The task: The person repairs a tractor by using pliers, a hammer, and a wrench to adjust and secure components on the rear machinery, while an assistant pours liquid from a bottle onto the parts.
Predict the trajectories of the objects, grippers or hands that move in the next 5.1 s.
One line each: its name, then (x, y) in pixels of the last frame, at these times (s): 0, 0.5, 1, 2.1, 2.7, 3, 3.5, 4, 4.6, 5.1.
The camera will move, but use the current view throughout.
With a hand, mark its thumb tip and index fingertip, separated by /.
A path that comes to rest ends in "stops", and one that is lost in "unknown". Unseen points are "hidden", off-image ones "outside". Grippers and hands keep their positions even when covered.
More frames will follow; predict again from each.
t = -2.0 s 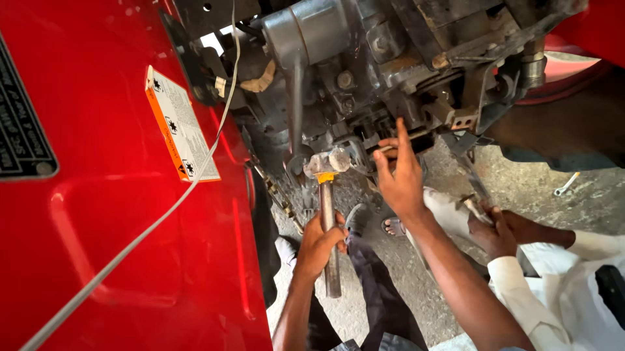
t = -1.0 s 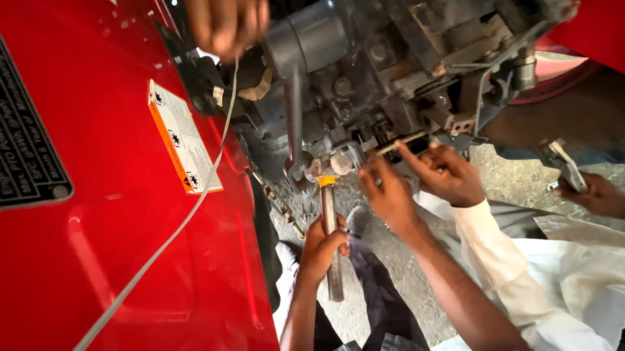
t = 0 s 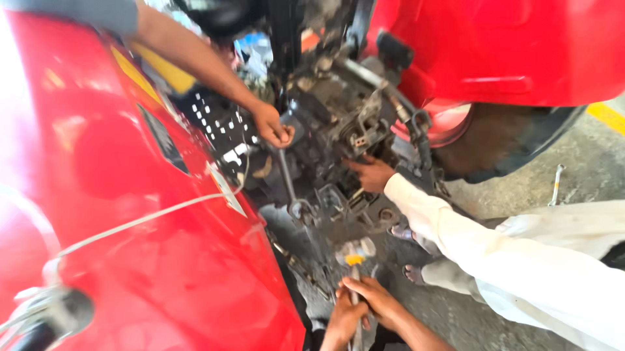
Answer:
steel hammer with yellow collar: (354, 272) (369, 307) (385, 330) (409, 290) (407, 243) (414, 220) (425, 179) (424, 190) (408, 177) (424, 192)
left hand: (365, 305)/(365, 295) (369, 338)/(363, 310) outside/(370, 338) (380, 262)/(381, 250) (410, 112)/(416, 96) (428, 115)/(438, 90) (419, 132)/(435, 106) (409, 130)/(420, 99) (408, 120)/(419, 93) (399, 118)/(412, 90)
right hand: (351, 280)/(343, 288) (362, 306)/(349, 316) (371, 319)/(357, 322) (390, 299)/(395, 298) (405, 231)/(406, 238) (411, 214)/(416, 223) (421, 184)/(419, 181) (414, 192)/(413, 195) (393, 176)/(396, 175) (398, 183)/(400, 186)

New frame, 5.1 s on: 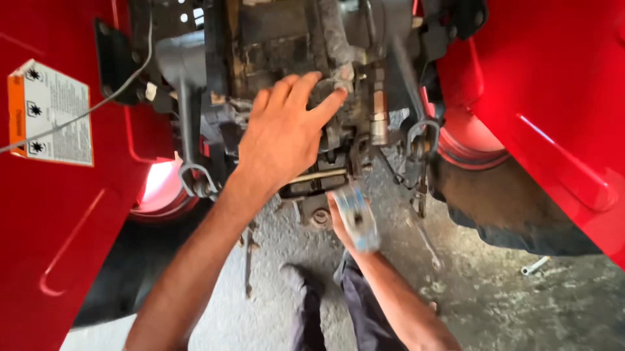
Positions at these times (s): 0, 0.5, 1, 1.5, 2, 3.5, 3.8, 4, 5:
steel hammer with yellow collar: (355, 220) (342, 189) (357, 223) (353, 186) (356, 191) (347, 206) (357, 199) (356, 207) (365, 187)
left hand: (310, 135)/(339, 100) (311, 140)/(336, 101) (318, 136)/(342, 99) (326, 136)/(351, 99) (332, 137)/(361, 97) (325, 122)/(332, 97) (326, 121)/(333, 96) (327, 119)/(334, 93) (330, 117)/(332, 93)
right hand: (330, 199)/(333, 202) (322, 195)/(325, 187) (349, 220)/(357, 227) (347, 182)/(352, 190) (347, 196)/(351, 198) (341, 197)/(347, 204) (350, 193)/(357, 204) (350, 197)/(357, 205) (357, 182)/(367, 189)

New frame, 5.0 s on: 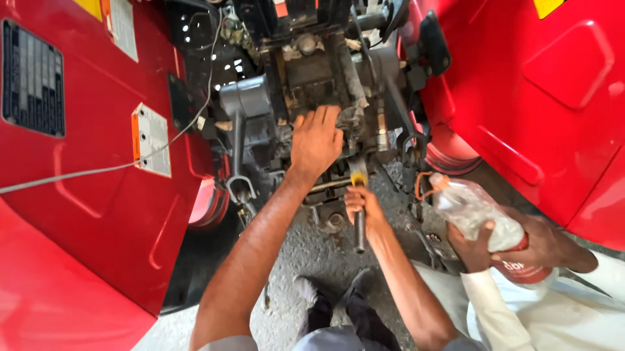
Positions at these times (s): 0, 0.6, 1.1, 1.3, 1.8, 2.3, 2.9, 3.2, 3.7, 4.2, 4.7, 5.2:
steel hammer with yellow collar: (359, 193) (351, 202) (345, 205) (355, 210) (354, 208) (358, 202) (361, 190) (350, 251) (305, 271) (276, 247) (268, 249) (260, 202)
left hand: (335, 130)/(337, 112) (334, 131)/(335, 113) (337, 135)/(338, 119) (336, 137)/(338, 119) (340, 140)/(342, 122) (345, 140)/(344, 124) (344, 140)/(344, 123) (342, 137)/(344, 121) (276, 199)/(276, 179) (257, 260)/(275, 248) (265, 251)/(275, 251) (269, 207)/(277, 208)
right hand: (352, 189)/(361, 195) (345, 202)/(354, 208) (338, 202)/(347, 210) (351, 198)/(354, 204) (351, 195)/(354, 202) (351, 191)/(356, 197) (353, 187)/(356, 194) (339, 249)/(345, 251) (294, 274)/(299, 274) (266, 257)/(267, 256) (259, 273)/(264, 262) (263, 228)/(271, 207)

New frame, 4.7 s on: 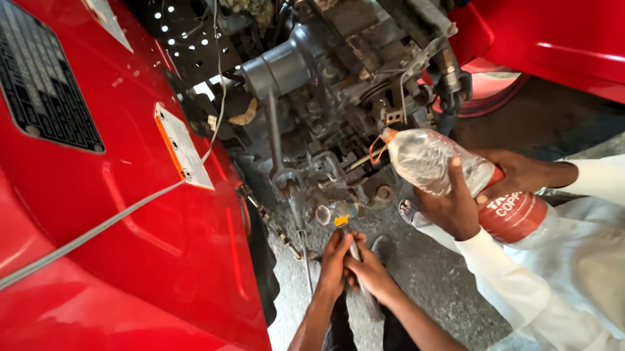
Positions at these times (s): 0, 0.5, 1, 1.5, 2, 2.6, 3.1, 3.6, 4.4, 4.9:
steel hammer with yellow collar: (347, 234) (327, 190) (357, 183) (368, 180) (394, 194) (397, 180) (378, 155) (387, 149) (382, 153) (336, 174)
left hand: (347, 237)/(354, 234) (342, 194)/(347, 192) (364, 180)/(372, 185) (399, 200)/(396, 191) (391, 188)/(390, 173) (401, 182)/(402, 171) (397, 169)/(384, 164) (390, 171)/(382, 171) (387, 169)/(379, 167) (348, 168)/(350, 172)
right hand: (347, 260)/(345, 247) (339, 216)/(339, 192) (365, 213)/(370, 214) (376, 204)/(378, 189) (363, 180)/(372, 165) (379, 172)/(376, 157) (364, 175)/(365, 163) (365, 179)/(369, 165) (361, 182)/(370, 168) (355, 210)/(356, 208)

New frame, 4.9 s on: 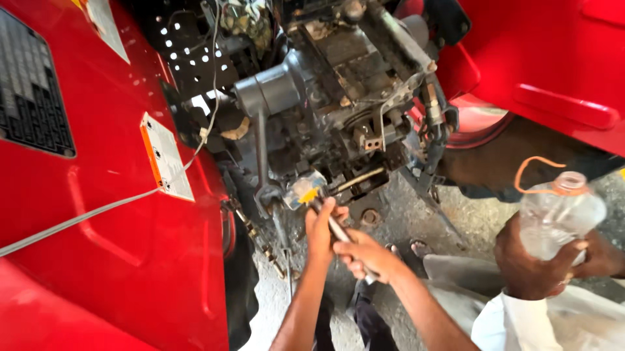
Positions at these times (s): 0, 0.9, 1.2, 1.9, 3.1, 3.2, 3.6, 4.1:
steel hammer with yellow collar: (319, 207) (350, 199) (354, 211) (355, 199) (355, 198) (351, 196) (353, 204) (355, 194)
left hand: (332, 201)/(334, 206) (356, 192)/(355, 200) (362, 199)/(362, 204) (371, 206)/(369, 209) (370, 205)/(368, 203) (368, 196)/(365, 201) (367, 200)/(365, 205) (370, 195)/(366, 199)
right hand: (336, 246)/(337, 245) (357, 241)/(357, 223) (380, 237)/(372, 228) (376, 244)/(374, 228) (369, 240)/(369, 229) stops

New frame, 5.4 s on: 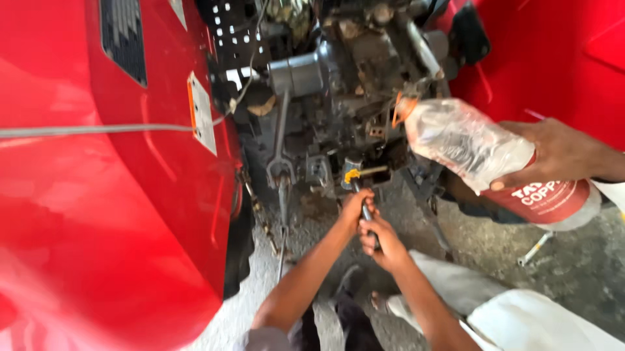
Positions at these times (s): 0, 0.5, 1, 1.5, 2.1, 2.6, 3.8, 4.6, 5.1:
steel hammer with yellow collar: (356, 187) (360, 184) (358, 181) (363, 210) (409, 203) (411, 202) (414, 192) (418, 194) (413, 194)
left hand: (371, 186)/(367, 193) (371, 180)/(370, 190) (369, 170)/(370, 180) (373, 199)/(376, 212) (414, 212)/(413, 212) (421, 201)/(424, 211) (422, 195)/(422, 202) (426, 189)/(427, 199) (421, 190)/(422, 201)
right hand: (365, 221)/(368, 209) (379, 196)/(376, 192) (378, 192)/(377, 192) (387, 227)/(383, 231) (418, 240)/(420, 232) (423, 226)/(426, 221) (425, 219)/(427, 213) (428, 214)/(431, 208) (427, 219)/(430, 216)

